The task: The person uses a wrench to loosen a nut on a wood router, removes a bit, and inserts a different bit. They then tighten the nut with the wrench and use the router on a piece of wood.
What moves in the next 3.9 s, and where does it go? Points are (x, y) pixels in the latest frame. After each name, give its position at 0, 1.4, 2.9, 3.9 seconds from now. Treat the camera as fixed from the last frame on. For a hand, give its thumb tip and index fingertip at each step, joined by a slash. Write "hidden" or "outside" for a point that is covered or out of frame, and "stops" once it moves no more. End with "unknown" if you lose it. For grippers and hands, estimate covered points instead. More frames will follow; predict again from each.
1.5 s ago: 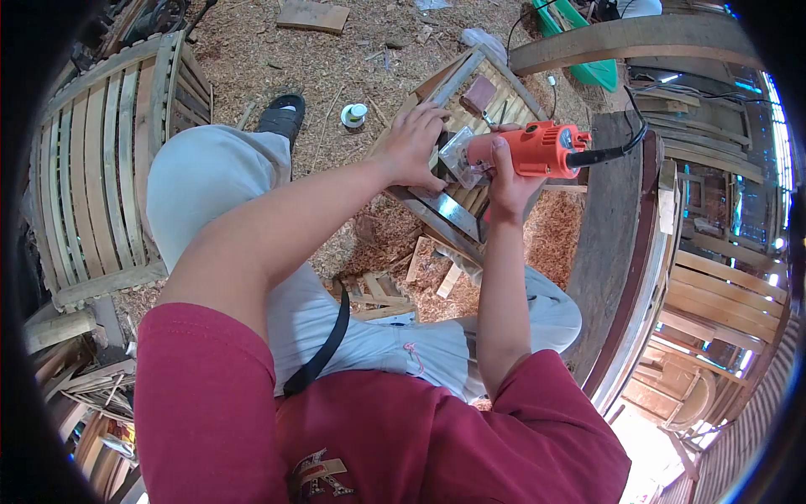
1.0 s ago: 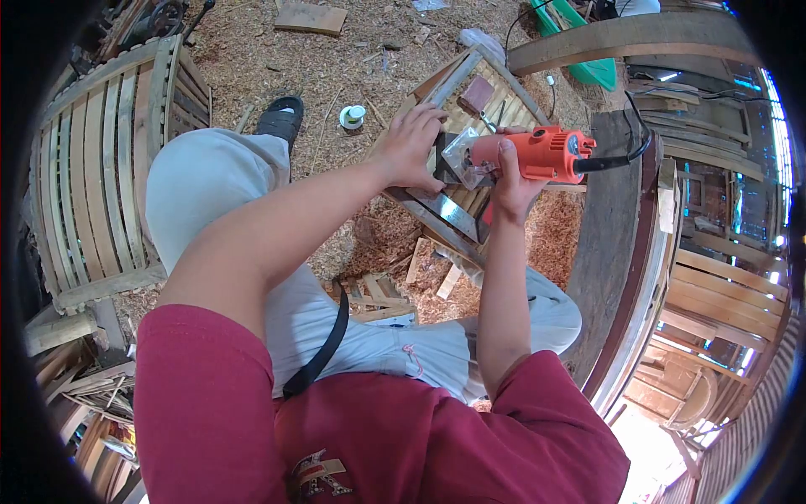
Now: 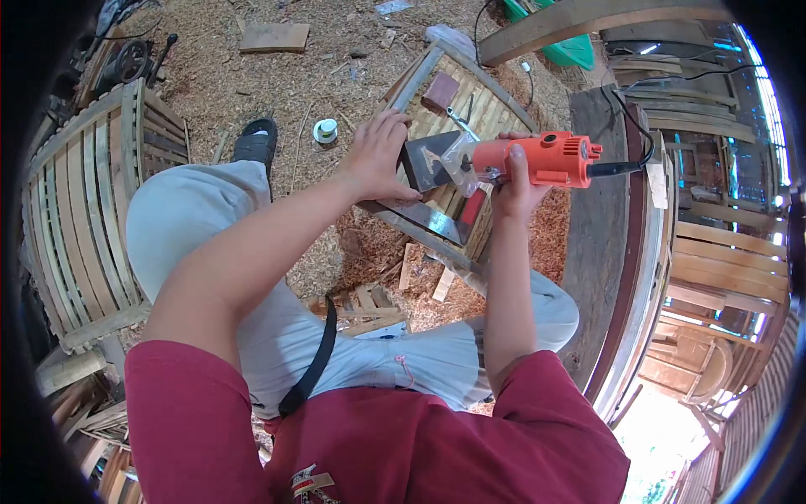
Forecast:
orange wood router: (529, 160) (510, 154) (491, 136) (490, 143)
right hand: (511, 147)/(538, 134) (488, 144)/(519, 125) (470, 128)/(492, 112) (465, 133)/(492, 113)

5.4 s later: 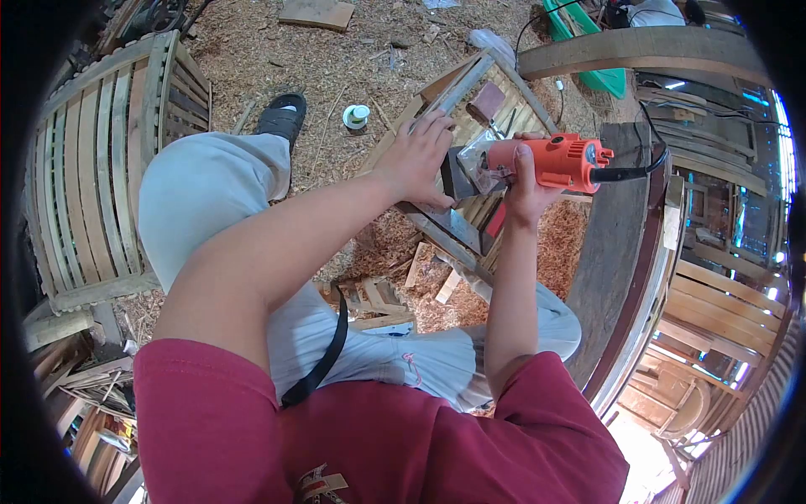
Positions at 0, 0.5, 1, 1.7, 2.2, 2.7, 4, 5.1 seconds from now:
orange wood router: (539, 163) (549, 168) (546, 167) (543, 168) (546, 173) (546, 177) (544, 171) (539, 173)
right hand: (520, 147)/(549, 136) (532, 153)/(562, 141) (526, 153)/(558, 140) (524, 154)/(556, 141) (527, 159)/(563, 147) (528, 165)/(561, 151) (526, 157)/(559, 144) (520, 159)/(548, 147)

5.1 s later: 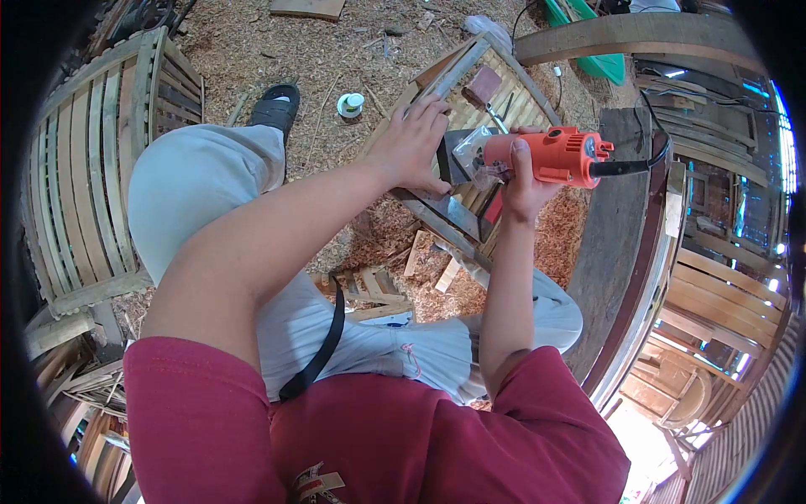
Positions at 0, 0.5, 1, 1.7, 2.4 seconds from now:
right hand: (517, 142)/(546, 129) (514, 141)/(549, 125) (506, 136)/(537, 119) (512, 142)/(551, 126) (504, 132)/(534, 119)

